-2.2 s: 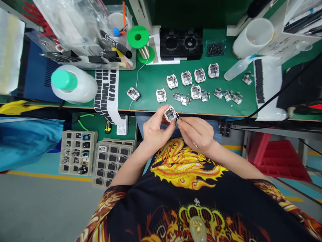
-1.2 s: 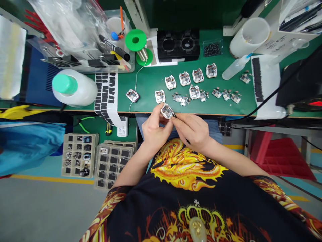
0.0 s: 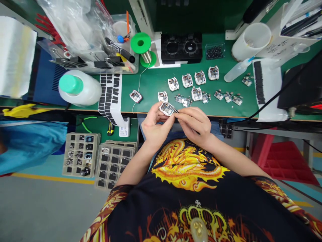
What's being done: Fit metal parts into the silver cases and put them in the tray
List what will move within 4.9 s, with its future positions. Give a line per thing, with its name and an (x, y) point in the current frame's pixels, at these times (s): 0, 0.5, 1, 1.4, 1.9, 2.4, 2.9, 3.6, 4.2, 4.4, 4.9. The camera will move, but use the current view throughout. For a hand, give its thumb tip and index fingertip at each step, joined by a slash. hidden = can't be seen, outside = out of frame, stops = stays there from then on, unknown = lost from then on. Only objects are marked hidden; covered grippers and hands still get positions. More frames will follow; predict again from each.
metal tweezers: (185, 121) (184, 123) (191, 120) (191, 120) (192, 120) (191, 121) (181, 118) (190, 120) (180, 119) (181, 119) (188, 124)

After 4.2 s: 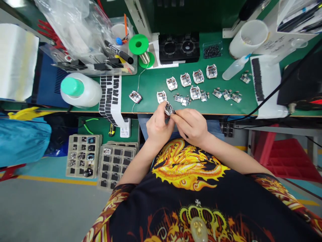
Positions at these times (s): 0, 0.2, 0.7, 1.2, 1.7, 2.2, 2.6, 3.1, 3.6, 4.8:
metal tweezers: (179, 118) (180, 117) (187, 122) (189, 123) (186, 126) (186, 130) (187, 124) (186, 127) (186, 126) (192, 123)
silver case: (169, 110) (167, 108) (161, 106) (162, 107) (165, 109) stops
left hand: (170, 116)/(167, 102) (171, 115)/(166, 102) (167, 112)/(159, 99) (169, 113)/(161, 99) (171, 116)/(164, 101) stops
right hand: (178, 122)/(170, 116) (178, 122)/(169, 117) (184, 123)/(176, 118) (184, 123)/(178, 117) (180, 125)/(174, 120) (178, 127)/(171, 121) (182, 123)/(176, 118) (180, 125)/(173, 120) (181, 124)/(173, 118) (184, 120)/(178, 118)

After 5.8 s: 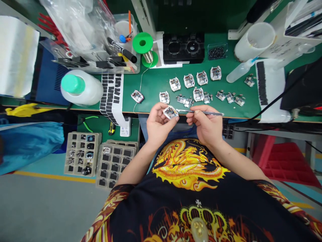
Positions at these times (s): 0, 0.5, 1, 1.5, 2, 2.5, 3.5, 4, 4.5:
silver case: (171, 113) (174, 115) stops
left hand: (179, 118)/(167, 108) (178, 115)/(168, 111) (181, 116)/(175, 111) stops
right hand: (193, 109)/(191, 109) (196, 110)/(195, 110) (197, 110)/(196, 111) (194, 112)/(194, 112) (193, 112)/(193, 113) (193, 113)/(193, 113) (192, 114)/(192, 114) stops

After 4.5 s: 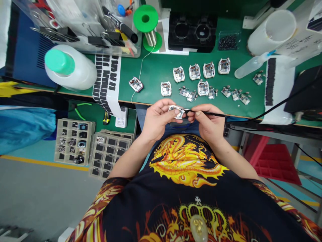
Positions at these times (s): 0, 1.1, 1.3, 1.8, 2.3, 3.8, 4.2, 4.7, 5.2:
silver case: (177, 112) (175, 113) (175, 113) (175, 113) (175, 113) (153, 75) stops
silver case: (166, 88) (166, 88) (166, 88) (166, 88) (166, 88) (166, 88) (167, 89) (173, 103) (174, 102)
left hand: (182, 111)/(175, 106) (180, 113)/(174, 107) (180, 112)/(174, 107) (181, 112)/(174, 107) (180, 112)/(174, 107) (152, 74)/(152, 63) (169, 98)/(165, 88) (173, 109)/(175, 97) (175, 109)/(177, 95)

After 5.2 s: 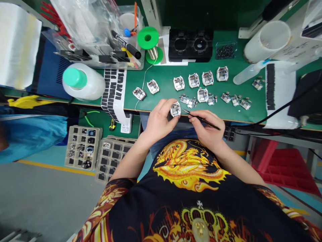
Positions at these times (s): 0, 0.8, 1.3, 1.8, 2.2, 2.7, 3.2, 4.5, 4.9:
metal tweezers: (202, 120) (198, 122) (197, 122) (195, 121) (191, 126) (187, 124) (197, 127) (239, 116) (224, 121)
silver case: (175, 109) (176, 110) (176, 111) (176, 111) (177, 113) (177, 112) (168, 105) (164, 101) (164, 101)
silver case: (202, 95) (202, 95) (202, 95) (202, 95) (202, 95) (202, 95) (202, 95) (205, 94) (196, 98)
left hand: (176, 115)/(178, 103) (177, 117)/(179, 105) (177, 116)/(178, 106) (177, 116)/(178, 105) (178, 116)/(177, 105) (175, 116)/(173, 105) (173, 110)/(167, 98) (205, 100)/(205, 91) (195, 105)/(199, 90)
right hand: (193, 118)/(190, 115) (189, 120)/(186, 117) (188, 120)/(184, 117) (186, 120)/(182, 117) (185, 125)/(179, 119) (184, 127)/(177, 122) (191, 125)/(184, 120) (229, 112)/(228, 107) (214, 117)/(211, 112)

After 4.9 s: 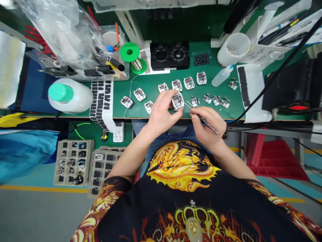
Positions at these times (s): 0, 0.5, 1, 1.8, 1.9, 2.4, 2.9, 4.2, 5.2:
metal tweezers: (202, 119) (198, 119) (199, 119) (193, 124) (190, 124) (187, 118) (192, 120) (196, 122) (195, 122)
silver case: (178, 101) (175, 105) (176, 105) (176, 109) (176, 109) (175, 108) (152, 90) (150, 90) (150, 90)
silver case: (163, 87) (163, 87) (163, 87) (163, 87) (163, 87) (163, 87) (163, 87) (169, 106) (171, 109)
left hand: (179, 108)/(180, 94) (177, 111)/(178, 98) (177, 111)/(178, 99) (177, 113)/(177, 104) (177, 113)/(176, 104) (176, 113)/(173, 104) (160, 97)/(152, 86) (171, 113)/(171, 99) (171, 115)/(173, 102)
right hand: (194, 116)/(190, 112) (189, 117)/(186, 114) (190, 116)/(186, 114) (185, 120)/(181, 116) (184, 120)/(179, 116) (183, 122)/(176, 116) (188, 120)/(182, 115) (186, 119)/(181, 117) (185, 120)/(181, 117)

